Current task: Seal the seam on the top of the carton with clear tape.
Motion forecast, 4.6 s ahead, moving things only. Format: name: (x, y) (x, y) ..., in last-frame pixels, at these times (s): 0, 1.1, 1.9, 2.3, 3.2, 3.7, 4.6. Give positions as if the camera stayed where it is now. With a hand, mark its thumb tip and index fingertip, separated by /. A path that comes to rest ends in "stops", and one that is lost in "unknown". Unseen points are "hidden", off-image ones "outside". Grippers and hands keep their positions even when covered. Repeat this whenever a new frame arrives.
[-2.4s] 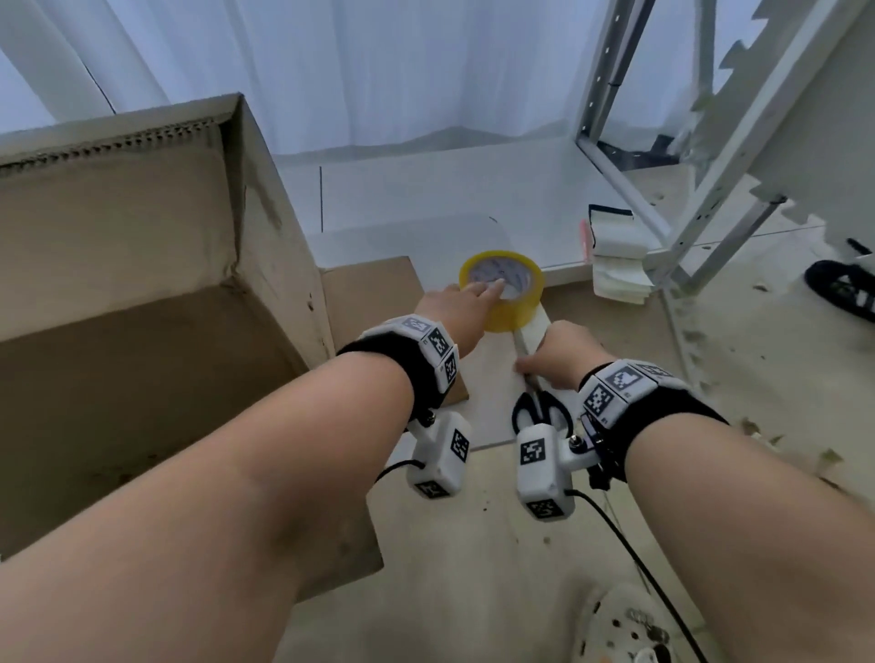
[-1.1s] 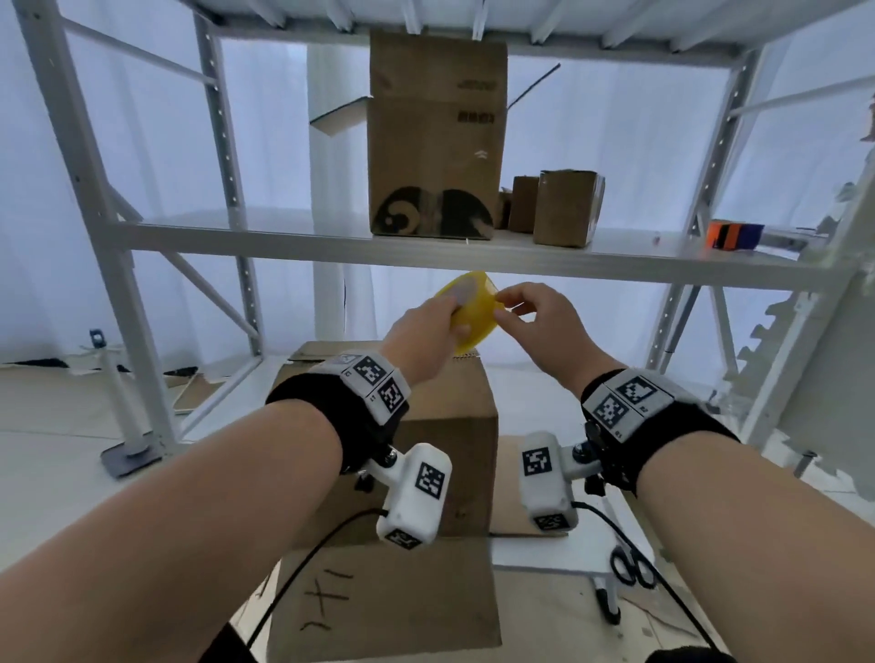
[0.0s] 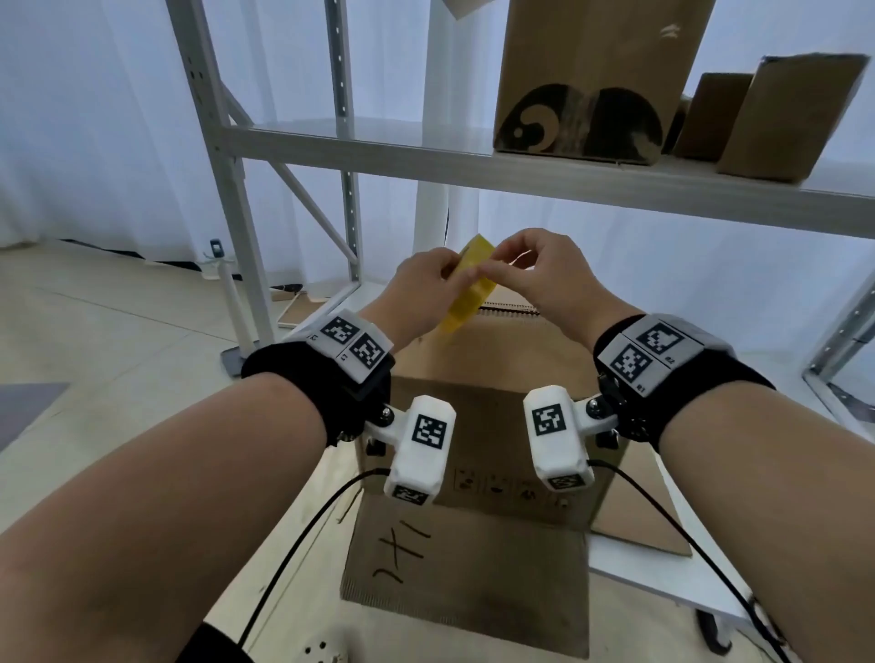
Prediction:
yellowish roll of clear tape: (468, 284) (455, 286) (483, 320) (516, 294) (553, 298) (592, 313) (623, 336)
large brown carton with handwritten mark: (485, 417) (485, 417) (485, 417) (485, 417) (485, 417) (485, 417) (487, 440)
left hand: (481, 261)/(470, 264) (453, 287)/(451, 276) (491, 257)/(489, 254) (517, 222)/(514, 229) (479, 236)/(467, 226) (453, 329)/(422, 303) (417, 346)/(389, 320)
right hand: (478, 261)/(492, 259) (469, 287)/(480, 287) (490, 256)/(491, 258) (530, 251)/(565, 233) (521, 242)/(524, 245) (574, 259)/(579, 267) (667, 295)/(653, 305)

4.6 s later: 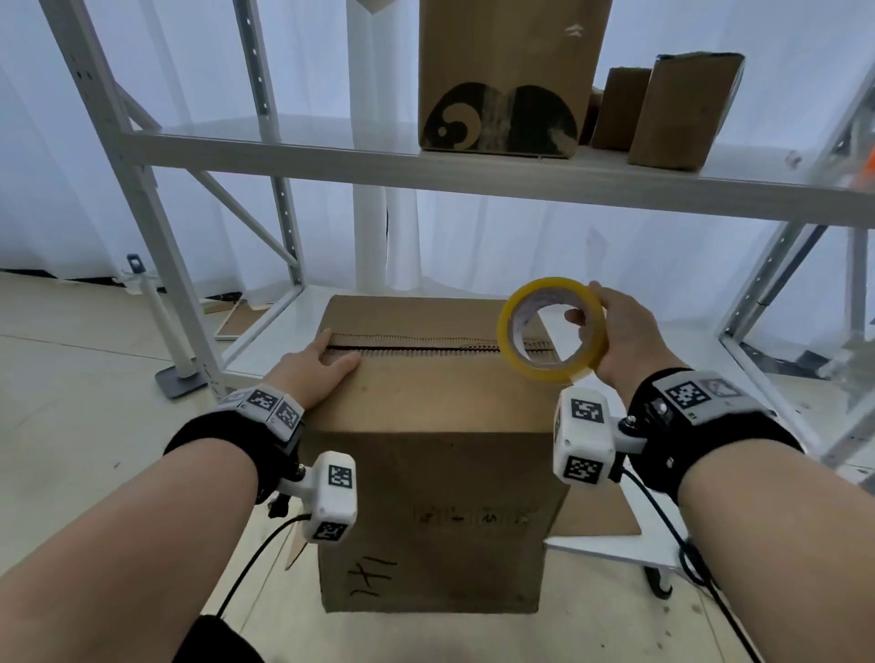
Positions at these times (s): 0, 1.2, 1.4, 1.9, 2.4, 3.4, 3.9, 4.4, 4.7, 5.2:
yellowish roll of clear tape: (551, 328) (534, 332) (474, 335) (445, 322) (426, 334) (427, 323) (415, 314) (412, 316) stops
large brown carton with handwritten mark: (437, 437) (470, 429) (467, 428) (467, 423) (456, 421) stops
left hand: (357, 355)/(328, 330) (398, 345)/(359, 330) (409, 347)/(365, 327) (392, 340)/(379, 336) (356, 321)/(364, 337) (326, 320)/(326, 348) (335, 335)/(322, 365) (345, 346)/(326, 382) (348, 349)/(322, 387) (348, 333)/(352, 359)
right hand: (586, 287)/(574, 297) (551, 273)/(547, 289) (435, 270)/(445, 276) (399, 275)/(398, 289) (375, 296)/(379, 296) (372, 299)/(405, 295) (373, 309)/(382, 307) (355, 303)/(375, 302) (369, 292)/(407, 269) (362, 295)/(397, 271)

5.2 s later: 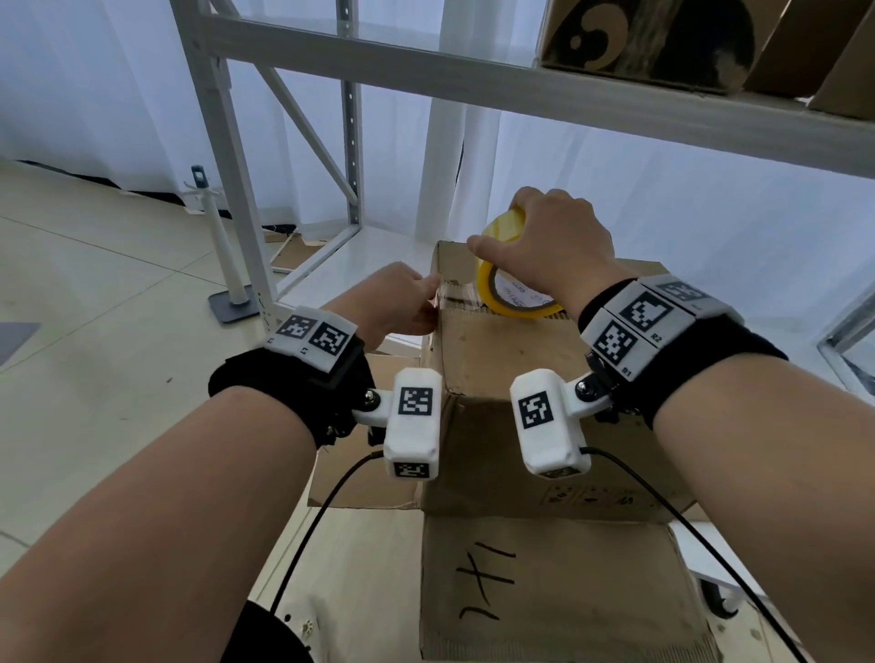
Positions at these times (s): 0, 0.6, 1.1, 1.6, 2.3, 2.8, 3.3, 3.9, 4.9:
yellowish roll of clear tape: (521, 269) (529, 266) (528, 260) (541, 257) (574, 272) (567, 275) (565, 271) (537, 273) (577, 273)
large brown carton with handwritten mark: (551, 396) (551, 396) (557, 397) (563, 402) (567, 401) (578, 404) (580, 404) (550, 410) (543, 410)
left hand: (441, 275)/(441, 307) (473, 294)/(473, 322) (484, 318)/(467, 266) (475, 310)/(456, 251) (473, 312)/(462, 264) (499, 330)/(463, 305) (521, 343)/(479, 290) (492, 320)/(460, 278) (460, 301)/(450, 294)
right hand: (472, 230)/(510, 208) (495, 221)/(529, 207) (487, 216)/(530, 216) (501, 212)/(546, 215) (532, 226)/(574, 236) (546, 211)/(579, 210) (562, 214)/(594, 212) (505, 211)/(541, 213) (581, 215)/(598, 205)

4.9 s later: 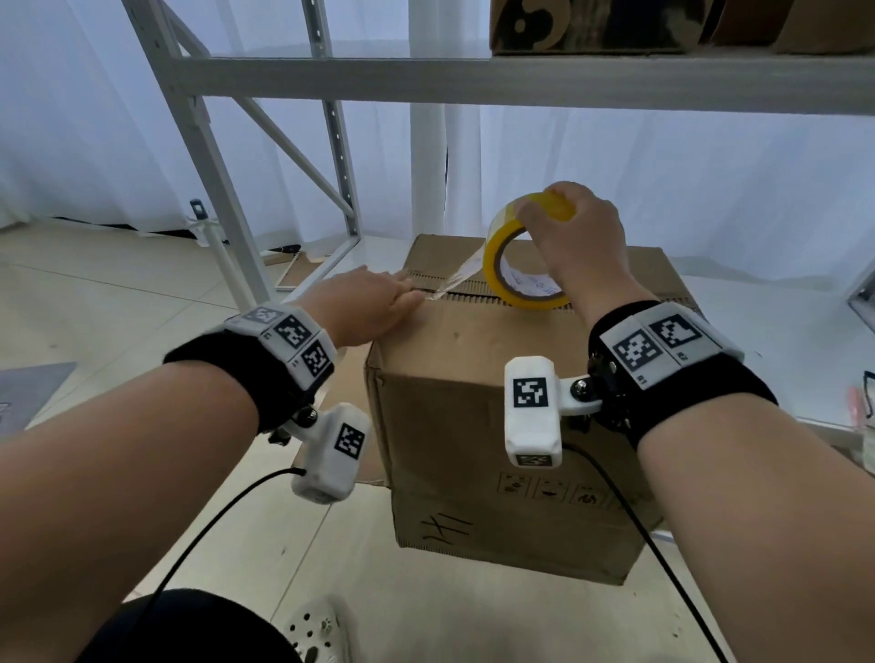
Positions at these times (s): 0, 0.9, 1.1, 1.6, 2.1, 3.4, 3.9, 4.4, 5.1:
yellowish roll of clear tape: (533, 253) (527, 253) (536, 251) (549, 248) (535, 258) (546, 253) (580, 256) (565, 262) (569, 262)
left hand: (420, 294)/(417, 290) (462, 308)/(437, 269) (461, 308)/(437, 269) (462, 309)/(438, 270) (517, 323)/(480, 279) (475, 307)/(448, 272) (483, 308)/(451, 272) (507, 316)/(491, 282) (469, 287)/(443, 323)
right hand: (523, 194)/(547, 183) (510, 194)/(537, 192) (518, 189)/(553, 204) (518, 197)/(560, 204) (507, 200)/(535, 180) (534, 190)/(570, 207) (557, 193)/(587, 188) (558, 200)/(559, 184) (571, 200)/(563, 186)

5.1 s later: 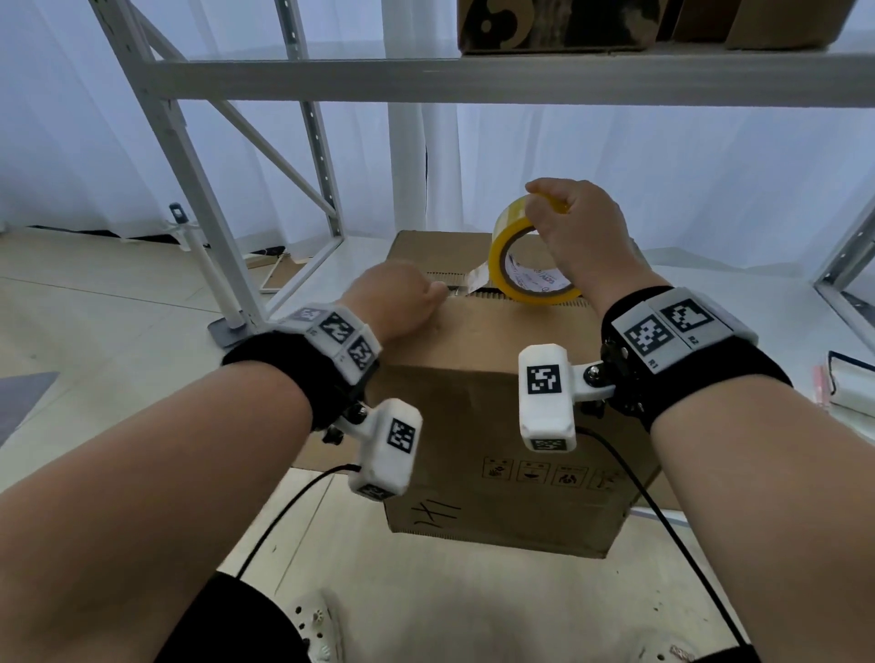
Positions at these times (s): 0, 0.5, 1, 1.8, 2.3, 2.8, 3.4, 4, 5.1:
yellowish roll of clear tape: (536, 252) (535, 250) (542, 246) (577, 246) (564, 249) (568, 247) (575, 246) (606, 247) (595, 249)
left hand: (443, 279)/(419, 315) (427, 269)/(411, 298) (481, 298)/(463, 266) (478, 301)/(464, 273) (514, 307)/(500, 282) (445, 278)/(444, 282) (517, 301)/(496, 270) (514, 304)/(495, 271) (478, 289)/(476, 274)
right hand: (534, 192)/(528, 179) (528, 193)/(525, 184) (535, 182)/(566, 212) (546, 198)/(590, 180) (535, 210)/(567, 188) (548, 204)/(580, 187) (589, 178)/(614, 207) (584, 193)/(632, 189) (573, 196)/(624, 190)

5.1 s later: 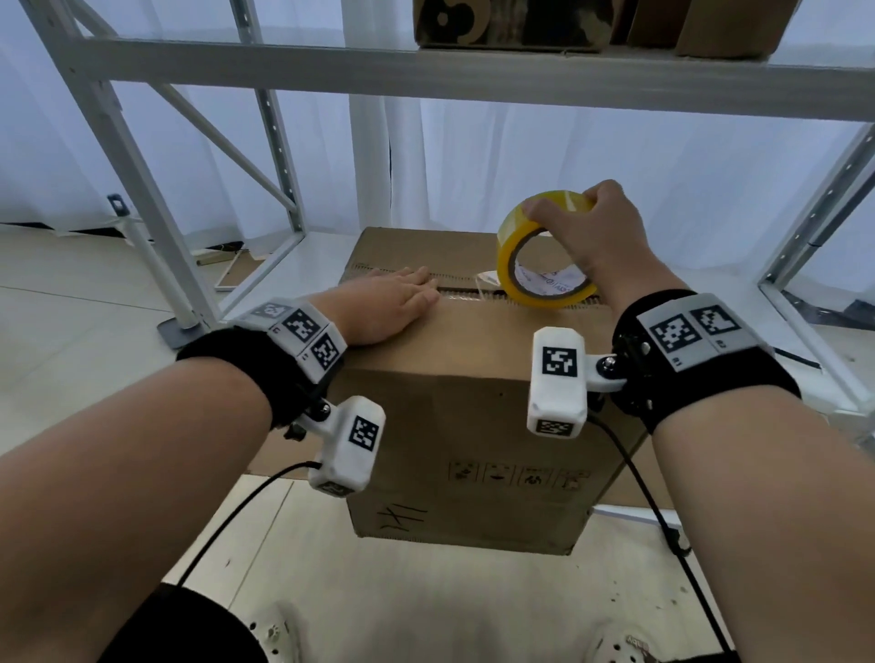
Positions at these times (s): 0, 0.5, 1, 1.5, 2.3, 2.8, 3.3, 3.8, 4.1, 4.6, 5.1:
yellowish roll of clear tape: (550, 250) (557, 246) (493, 241) (478, 247) (541, 235) (537, 256) (528, 248) (525, 249) (525, 252) (515, 253) (532, 249)
large brown carton with handwritten mark: (470, 380) (477, 379) (439, 372) (436, 379) stops
left hand: (432, 291)/(433, 275) (475, 297)/(449, 266) (422, 287)/(403, 258) (414, 293)/(406, 263) (427, 298)/(416, 264) (417, 303)/(393, 269) (464, 297)/(465, 286) (434, 298)/(405, 261) (440, 303)/(408, 273) (411, 300)/(405, 275) (412, 303)/(354, 268)
right hand: (526, 197)/(577, 192) (562, 256)/(571, 263) (509, 253)/(517, 264) (449, 196)/(483, 179) (494, 207)/(548, 181) (509, 206)/(533, 192) (507, 205)/(539, 181) (506, 208)/(535, 184) (503, 210)/(533, 185) (488, 216)/(518, 189) (508, 210)/(535, 184)

